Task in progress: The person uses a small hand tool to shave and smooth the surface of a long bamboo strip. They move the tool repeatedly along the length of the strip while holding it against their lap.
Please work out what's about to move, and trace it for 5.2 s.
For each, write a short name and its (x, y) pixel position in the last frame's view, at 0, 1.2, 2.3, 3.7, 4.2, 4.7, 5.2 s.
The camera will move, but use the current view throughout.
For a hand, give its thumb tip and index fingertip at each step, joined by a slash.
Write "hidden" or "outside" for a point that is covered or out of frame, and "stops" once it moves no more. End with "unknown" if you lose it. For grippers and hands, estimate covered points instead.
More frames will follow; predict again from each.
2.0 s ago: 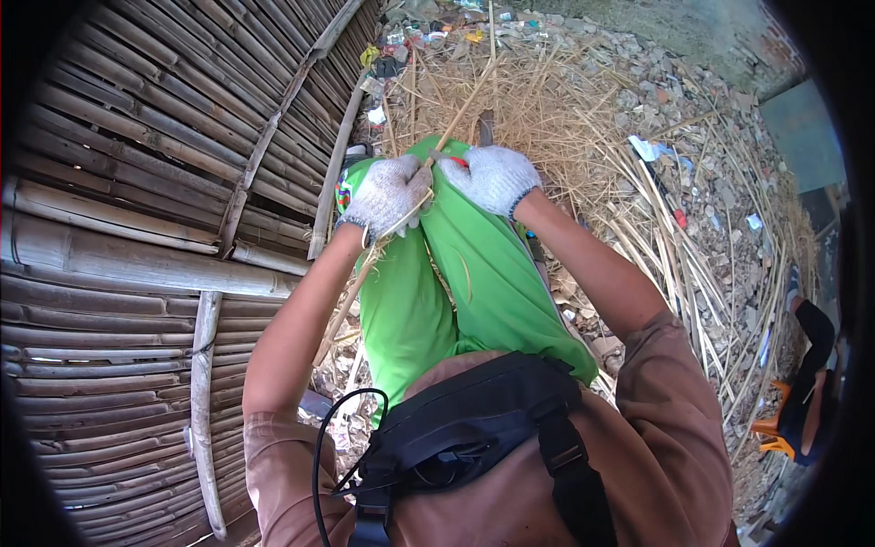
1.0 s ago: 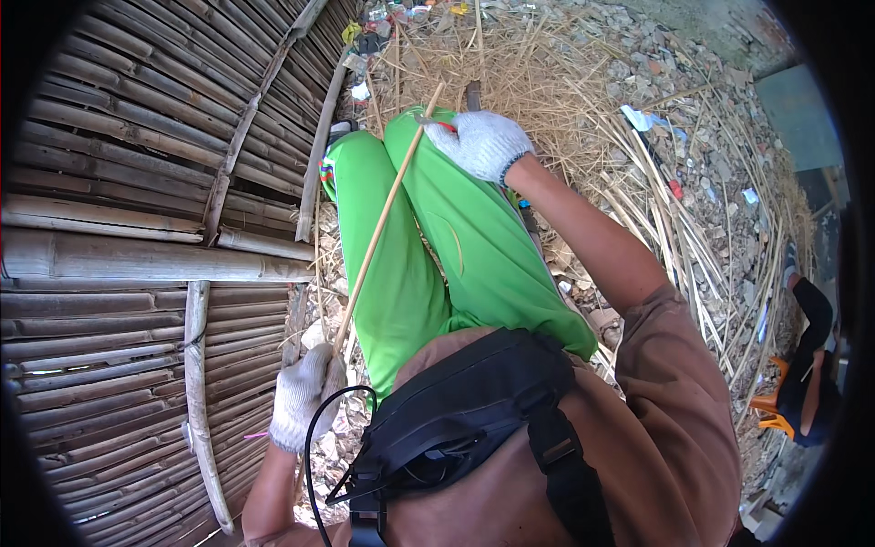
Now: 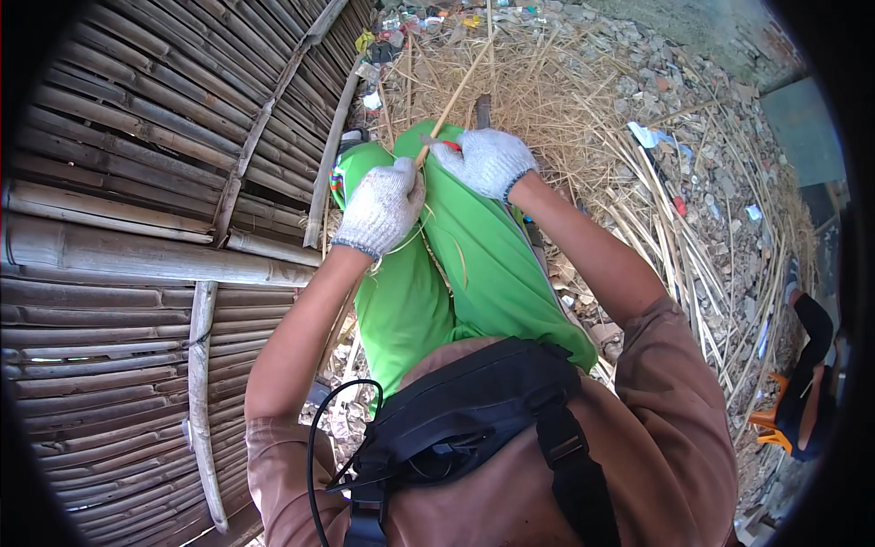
thin shaved bamboo strip: (413, 175) (384, 263) (406, 185) (368, 286) (405, 164) (393, 194) (372, 249)
left hand: (419, 179)/(406, 180) (362, 336)/(358, 337) (417, 178)/(407, 187) (334, 397)/(333, 394) (414, 167)/(405, 176) (401, 195)/(388, 201) (359, 281)/(353, 282)

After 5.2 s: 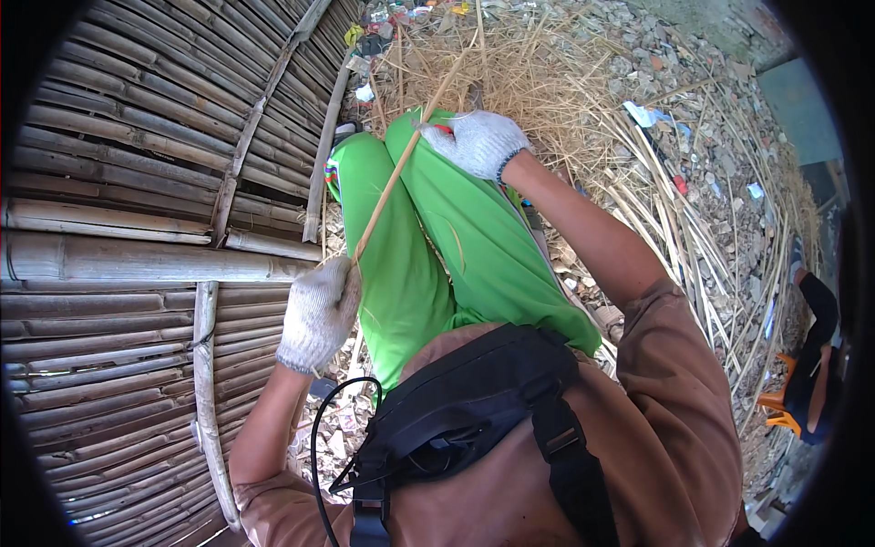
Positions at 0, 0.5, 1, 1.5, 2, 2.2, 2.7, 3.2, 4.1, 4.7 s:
thin shaved bamboo strip: (366, 239) (359, 271) (391, 172) (380, 200) (360, 262) (361, 284) (388, 284) (373, 64) (457, 99) (465, 101)
small red-handled knife: (440, 127) (441, 129) (438, 128) (443, 127) (445, 124) (449, 123) (435, 50) outside (622, 15) (486, 87)
left hand: (356, 272)/(349, 273) (330, 367)/(327, 365) (406, 156)/(407, 174) (390, 193)/(391, 205) (347, 308)/(344, 312) (342, 348)/(339, 353) (354, 398)/(355, 396) (357, 91)/(392, 99) (446, 126)/(463, 139) (444, 136)/(471, 145)
right hand: (422, 133)/(454, 144) (423, 131)/(455, 143) (422, 133)/(455, 144) (425, 133)/(460, 147) (425, 129)/(463, 146) (426, 130)/(462, 143) (502, 87)/(526, 101) outside/(414, 1) (615, 16)/(622, 26) (463, 101)/(472, 106)

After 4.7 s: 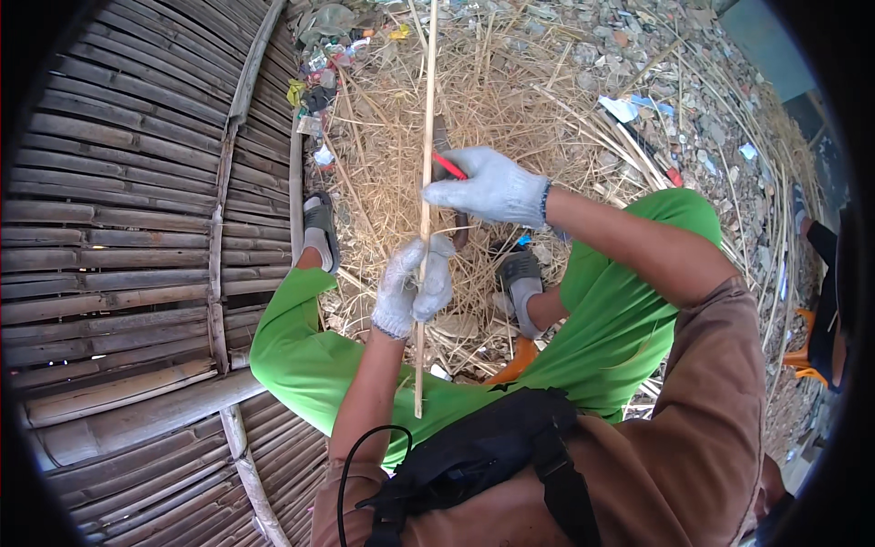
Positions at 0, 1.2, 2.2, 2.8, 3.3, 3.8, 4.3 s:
thin shaved bamboo strip: (427, 191) (434, 227) (448, 269) (463, 246) (421, 251) (411, 250) (427, 247)
small red-handled knife: (447, 164) (464, 113) (471, 126) (506, 79) (506, 63) (565, 11) (444, 164)
left hand: (412, 243)/(444, 247) (428, 249)/(446, 247) (460, 441)/(489, 415) (465, 258)/(473, 253) (419, 248)/(419, 238) (413, 249)/(421, 248) (429, 256)/(437, 256)
right hand: (424, 196)/(436, 188) (426, 144)/(454, 163) (446, 155)/(460, 165) (474, 89)/(488, 114) (490, 77)/(519, 81) (548, 27)/(558, 28) (440, 180)/(465, 170)

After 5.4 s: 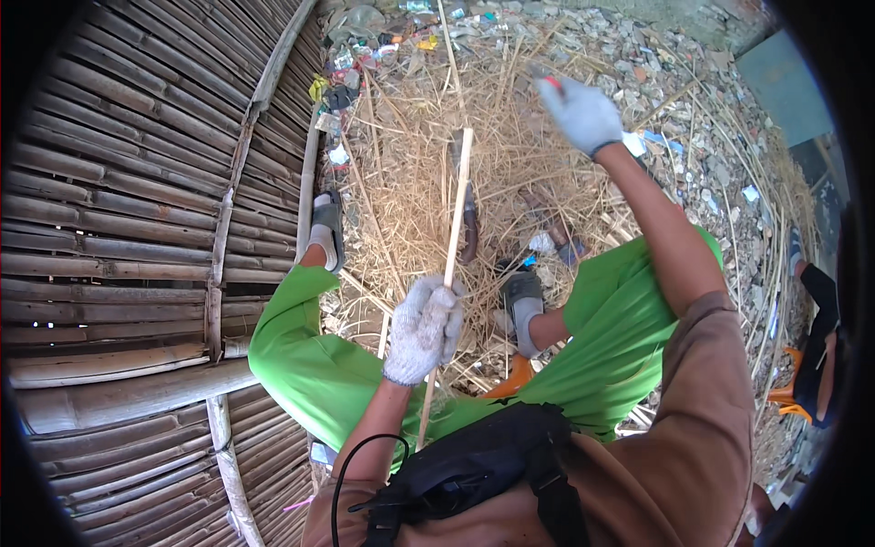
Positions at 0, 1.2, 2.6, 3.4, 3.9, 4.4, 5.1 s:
thin shaved bamboo strip: (448, 273) (445, 270) (387, 275) (394, 281) (377, 286) stops
small red-handled knife: (551, 81) (464, 205) (687, 276) (661, 278) (650, 280) (659, 185) (775, 116)
wide bamboo strip: hidden hidden hidden (652, 296) (633, 269) (604, 128) (330, 114)
left hand: (449, 289)/(457, 288) (449, 285)/(453, 286) (397, 305)/(387, 291) (411, 314)/(400, 301) (414, 318)/(402, 306) (529, 163)/(539, 123) (316, 172)/(321, 168)
right hand: (531, 89)/(552, 106) (458, 211)/(487, 205) (684, 276)/(689, 278) (652, 280)/(659, 285) (643, 281)/(652, 282) (648, 197)/(653, 188) (761, 112)/(774, 107)

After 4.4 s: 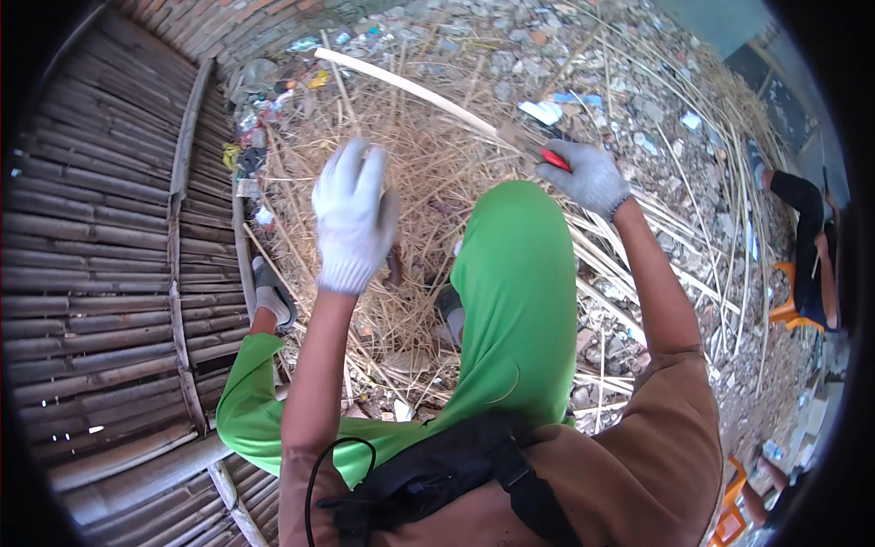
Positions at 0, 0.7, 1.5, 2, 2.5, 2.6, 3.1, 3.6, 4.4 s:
small red-handled knife: (551, 157) (674, 27) (451, 256) stops
wide bamboo strip: (472, 119) (206, 214) (151, 351) (107, 315) (126, 312) (134, 323) (146, 312) (149, 324) (164, 326)
dark machete: (394, 260) (394, 260) (394, 260) (348, 207) (368, 164) (354, 163) (152, 427) (141, 423) (109, 462)
narrow bamboo strip: hidden (632, 34) (495, 111) stops
left hand: (388, 193)/(380, 151) (212, 267)/(218, 260) (149, 372)/(149, 339) (63, 356)/(70, 344) (40, 404)/(38, 402) (47, 382)/(45, 375) (99, 316)/(106, 292) (94, 324)/(107, 301) (112, 315)/(125, 302)
right hand: (542, 174)/(550, 160) (657, 29)/(674, 17) (398, 252)/(410, 239) (402, 212)/(415, 201) (420, 143)/(434, 155) (419, 147)/(429, 159) (314, 271)/(333, 263) (310, 300)/(333, 296) (275, 316)/(299, 313)

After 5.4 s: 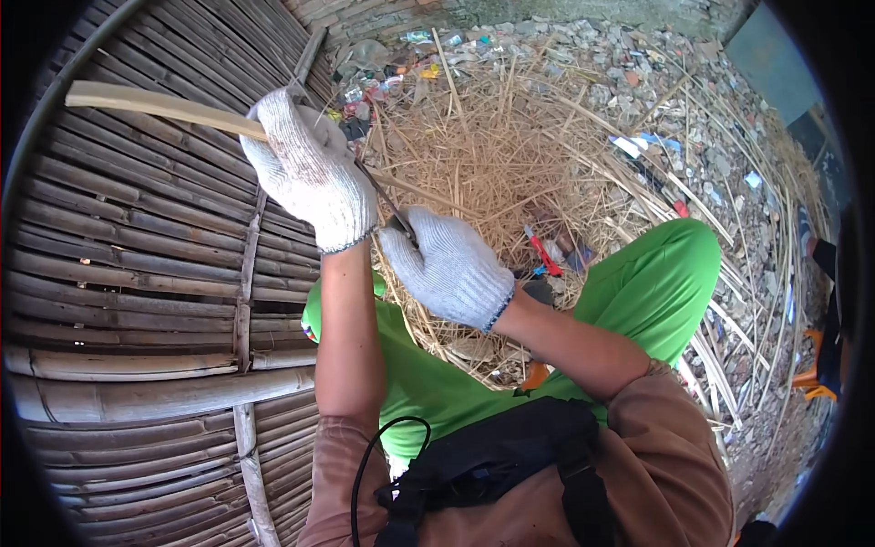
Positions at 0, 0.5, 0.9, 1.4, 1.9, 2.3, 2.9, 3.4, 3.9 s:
wide bamboo strip: (308, 148) (326, 159) (323, 163) (319, 175) (338, 191) (326, 202) (309, 214) (316, 210) (313, 208)
dark machete: (376, 189) (380, 188) (370, 170) (439, 204) (453, 218) (442, 230) (446, 230) (465, 231) (475, 232)
left hand: (281, 97)/(294, 101) (288, 98)/(300, 108) (291, 113)/(300, 125) (281, 120)/(289, 126) (241, 167)/(284, 177) (219, 191)/(263, 202) (207, 202)/(243, 217) (212, 205)/(246, 212) (205, 194)/(239, 209)
right hand: (392, 231)/(420, 240) (409, 234)/(428, 244) (406, 233)/(424, 241) (448, 241)/(464, 259) (453, 250)/(465, 267) (445, 259)/(453, 274) (455, 270)/(462, 279) (470, 262)/(475, 270) (481, 264)/(484, 271)

